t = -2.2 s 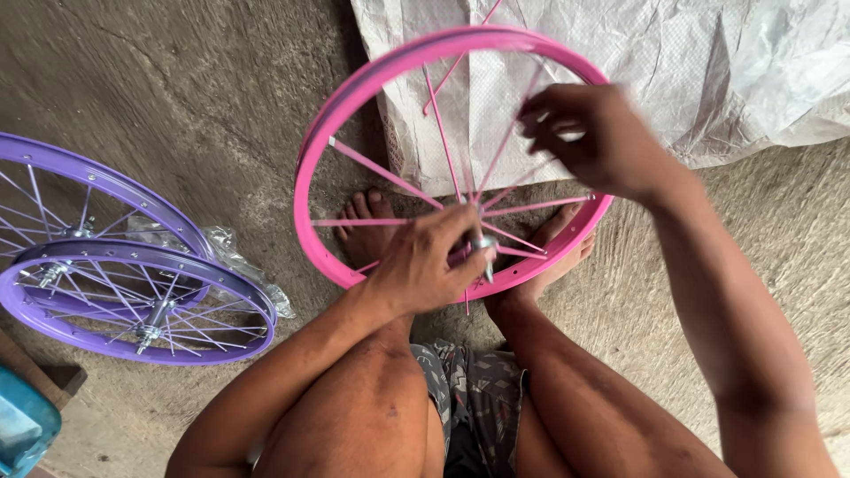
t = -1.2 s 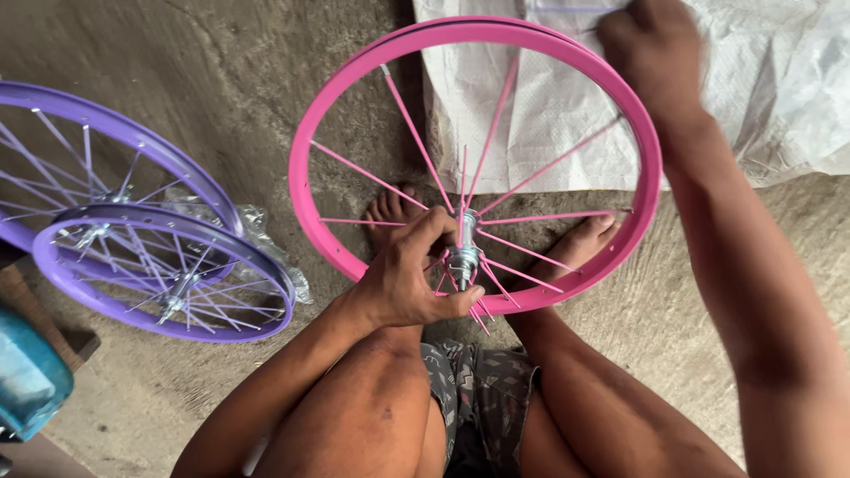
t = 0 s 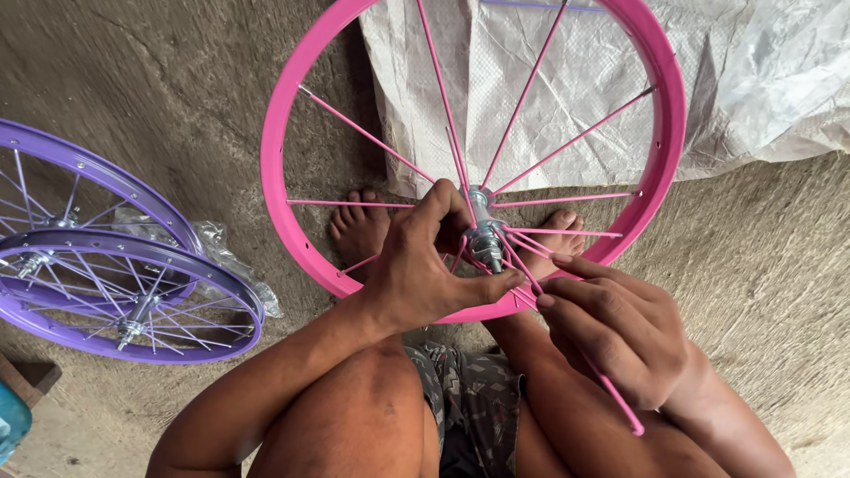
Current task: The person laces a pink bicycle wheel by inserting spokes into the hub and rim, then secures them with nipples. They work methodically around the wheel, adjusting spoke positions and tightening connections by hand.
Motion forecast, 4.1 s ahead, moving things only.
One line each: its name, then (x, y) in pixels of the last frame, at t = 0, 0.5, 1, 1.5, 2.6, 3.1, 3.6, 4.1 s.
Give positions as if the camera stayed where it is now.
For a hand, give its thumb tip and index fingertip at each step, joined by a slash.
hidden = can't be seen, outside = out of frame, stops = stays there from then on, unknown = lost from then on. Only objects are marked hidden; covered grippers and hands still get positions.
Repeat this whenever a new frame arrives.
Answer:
pink bicycle wheel: (473, 149) (463, 146) (482, 149) (481, 143) (479, 138) (483, 136) (445, 116) (477, 124)
bunch of pink spokes: (584, 358) (567, 342) (534, 303) (541, 300) (559, 327) (529, 256) (573, 276) (551, 337)
left hand: (517, 278)/(462, 233) (516, 281)/(460, 230) (519, 285)/(468, 233) (515, 293)/(467, 237) (510, 285)/(463, 233) (514, 280)/(466, 232) (499, 254)/(441, 213) (496, 264)/(444, 222)
right hand: (544, 309)/(556, 292) (533, 306)/(530, 282) (542, 307)/(526, 269) (521, 323)/(514, 291) (536, 344)/(524, 290) (546, 286)/(546, 260) (577, 299)/(574, 264) (526, 344)/(535, 312)

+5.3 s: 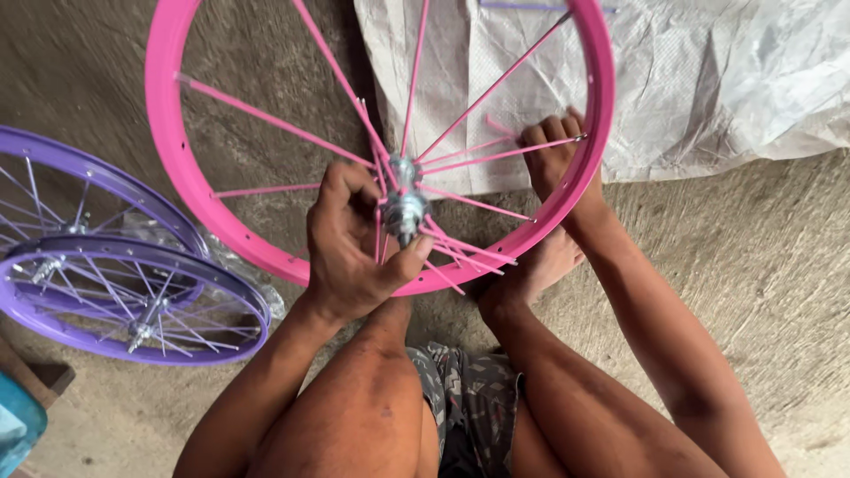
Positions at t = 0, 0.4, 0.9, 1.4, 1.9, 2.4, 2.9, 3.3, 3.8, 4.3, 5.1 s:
pink bicycle wheel: (381, 104) (381, 100) (447, 133) (453, 138) (448, 142) (412, 123) (428, 108) (439, 126) (429, 127) (419, 124) (430, 128)
bunch of pink spokes: hidden hidden (610, 309) (514, 310) hidden hidden hidden hidden hidden hidden hidden
pink spoke: (507, 131) (455, 133) (455, 133) (455, 133) (455, 133) (481, 116) (495, 105) (700, 106) (759, 264) (542, 275) (498, 300)
left hand: (427, 238)/(377, 201) (428, 237)/(381, 204) (482, 274)/(434, 222) (497, 276)/(442, 227) (485, 271)/(437, 222) (452, 255)/(405, 215) (475, 273)/(422, 220) (472, 267)/(426, 215) (475, 260)/(427, 215) (466, 249)/(418, 203) (471, 253)/(423, 211)
right hand: (510, 130)/(517, 123) (615, 130)/(623, 119) (582, 281)/(587, 268) (501, 295)/(498, 258) (717, 101)/(725, 83) (499, 114)/(514, 102) (526, 128)/(526, 114) (735, 136)/(739, 137) outside/(789, 312) (679, 373)/(662, 359) (583, 408)/(575, 368)

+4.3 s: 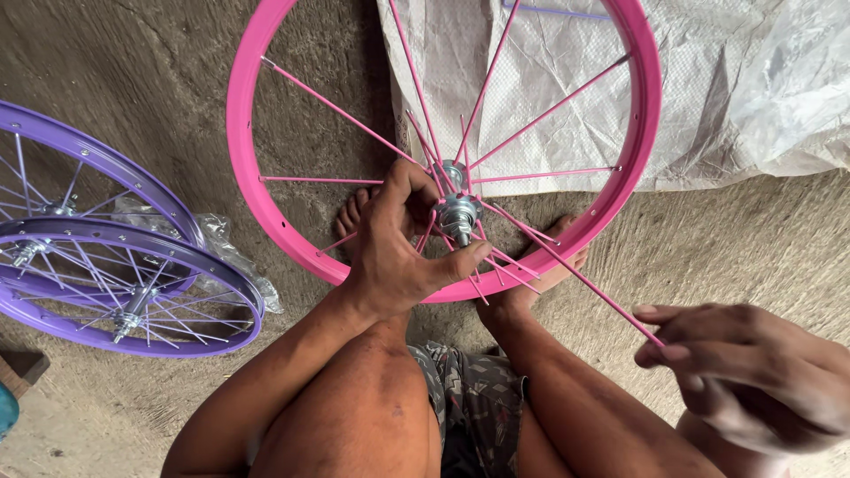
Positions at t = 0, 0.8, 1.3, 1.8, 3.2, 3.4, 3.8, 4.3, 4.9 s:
pink bicycle wheel: (445, 119) (456, 123) (460, 134) (473, 122) (470, 130) (482, 129) (476, 133) (489, 157) (483, 146)
pink spoke: (578, 276) (553, 300) (521, 279) (572, 274) (523, 246) (514, 246) hidden hidden hidden
left hand: (486, 248)/(438, 199) (491, 252)/(443, 208) (504, 262)/(460, 219) (510, 260)/(463, 216) (516, 267)/(467, 219) (516, 268)/(467, 218) (507, 255)/(458, 212) (504, 241)/(461, 194) (505, 252)/(492, 190)
right hand: (698, 377)/(683, 363) (619, 411)/(608, 371) (546, 379)/(544, 348) (615, 341)/(645, 320) (507, 312)/(507, 257) (530, 306)/(526, 267) (534, 255)/(531, 227) (505, 247)/(501, 230) (532, 240)/(523, 225)

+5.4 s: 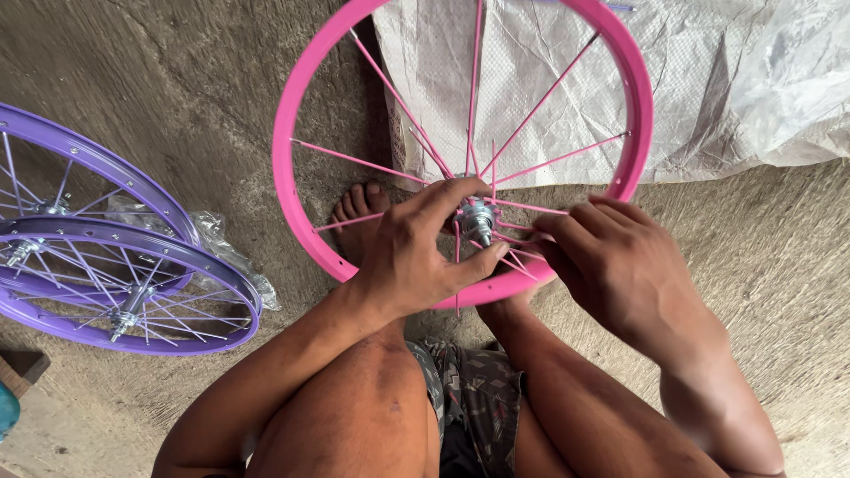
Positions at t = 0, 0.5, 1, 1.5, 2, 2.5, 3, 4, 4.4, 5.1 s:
pink bicycle wheel: (464, 141) (458, 136) (449, 131) (454, 135) (461, 144) (447, 125) (471, 135) (468, 136) (462, 135) (401, 117)
left hand: (502, 250)/(484, 183) (496, 244)/(481, 187) (498, 245)/(479, 187) (497, 242)/(478, 188) (488, 232)/(473, 189) (488, 240)/(469, 187) (505, 259)/(487, 198) (501, 255)/(482, 193) (506, 258)/(485, 191) (451, 245)/(427, 176)
right hand: (538, 256)/(538, 230) (566, 275)/(553, 240) (564, 270)/(559, 238) (576, 278)/(564, 247) (585, 344)/(559, 294) (585, 317)/(558, 299) (528, 293)/(512, 259) (529, 270)/(536, 253) (520, 274)/(525, 250) (572, 129)/(562, 104)

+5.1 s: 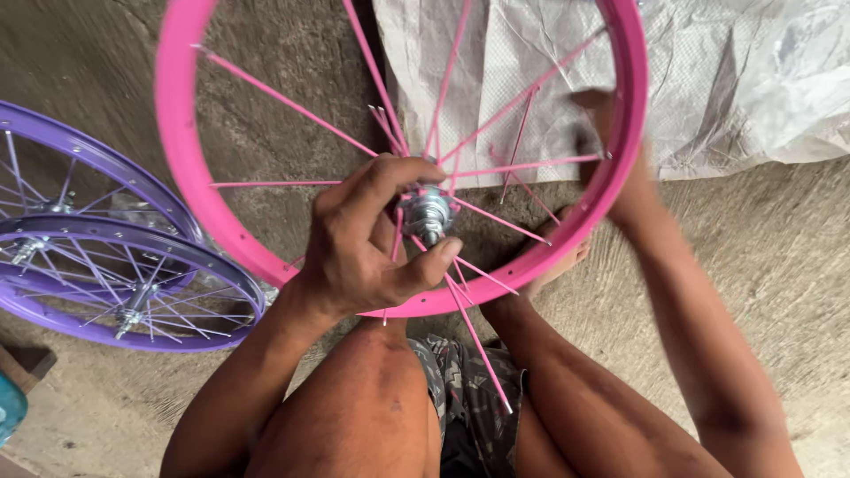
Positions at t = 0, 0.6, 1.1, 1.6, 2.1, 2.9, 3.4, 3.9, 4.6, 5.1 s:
pink bicycle wheel: (402, 113) (431, 114) (441, 108) (463, 138) (449, 149) (464, 150) (451, 151) (464, 152) (409, 129) (382, 125)
pink spoke: (518, 146) (593, 125) (737, 215) (684, 284) (592, 277) (607, 289) (543, 291) hidden hidden hidden
pink spoke: (534, 197) (534, 197) (534, 197) (534, 197) (534, 197) (534, 197) (534, 197) (534, 197) (534, 197) (640, 183)
left hand: (453, 242)/(429, 173) (442, 231)/(429, 169) (478, 249)/(461, 185) (499, 270)/(491, 200) (485, 244)/(471, 184) (501, 248)/(476, 185) (511, 263)/(480, 190) (507, 261)/(486, 192) (454, 208)/(436, 162) (455, 198)/(428, 157)
right hand: (576, 125)/(566, 99) (631, 138)/(620, 142) (693, 233)/(692, 219) (606, 254)/(599, 247) (616, 315)/(597, 281) (586, 267)/(584, 266) (534, 298)/(527, 271) (592, 244)/(578, 235) (692, 98)/(687, 87) (549, 160)/(558, 163)

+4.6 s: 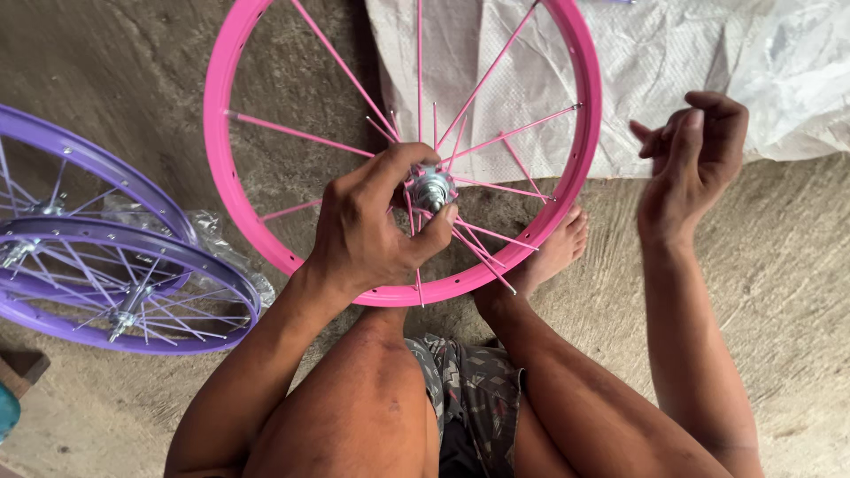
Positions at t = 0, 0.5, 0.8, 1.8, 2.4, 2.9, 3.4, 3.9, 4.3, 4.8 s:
pink bicycle wheel: (404, 126) (377, 123) (443, 130) (443, 158) (397, 149) (391, 156) (412, 157) (450, 138) (462, 141) (472, 146)
pink spoke: (523, 170) (629, 169) (716, 169) (125, 17) outside outside (666, 312) (588, 241) (561, 253) (579, 265)
left hand: (450, 206)/(432, 159) (451, 196)/(424, 155) (457, 202)/(444, 163) (481, 233)/(468, 195) (466, 209)/(433, 194) (446, 216)/(442, 159) (433, 208)/(428, 177) (464, 229)/(446, 174) (478, 229)/(459, 178) (483, 231)/(463, 183)
right hand: (686, 94)/(681, 84) (544, 158)/(554, 161) (699, 168)/(705, 172) (620, 55)/(620, 35) outside outside (677, 314)/(672, 280) (621, 255)/(623, 241) (582, 250)/(588, 249) (612, 276)/(611, 263)

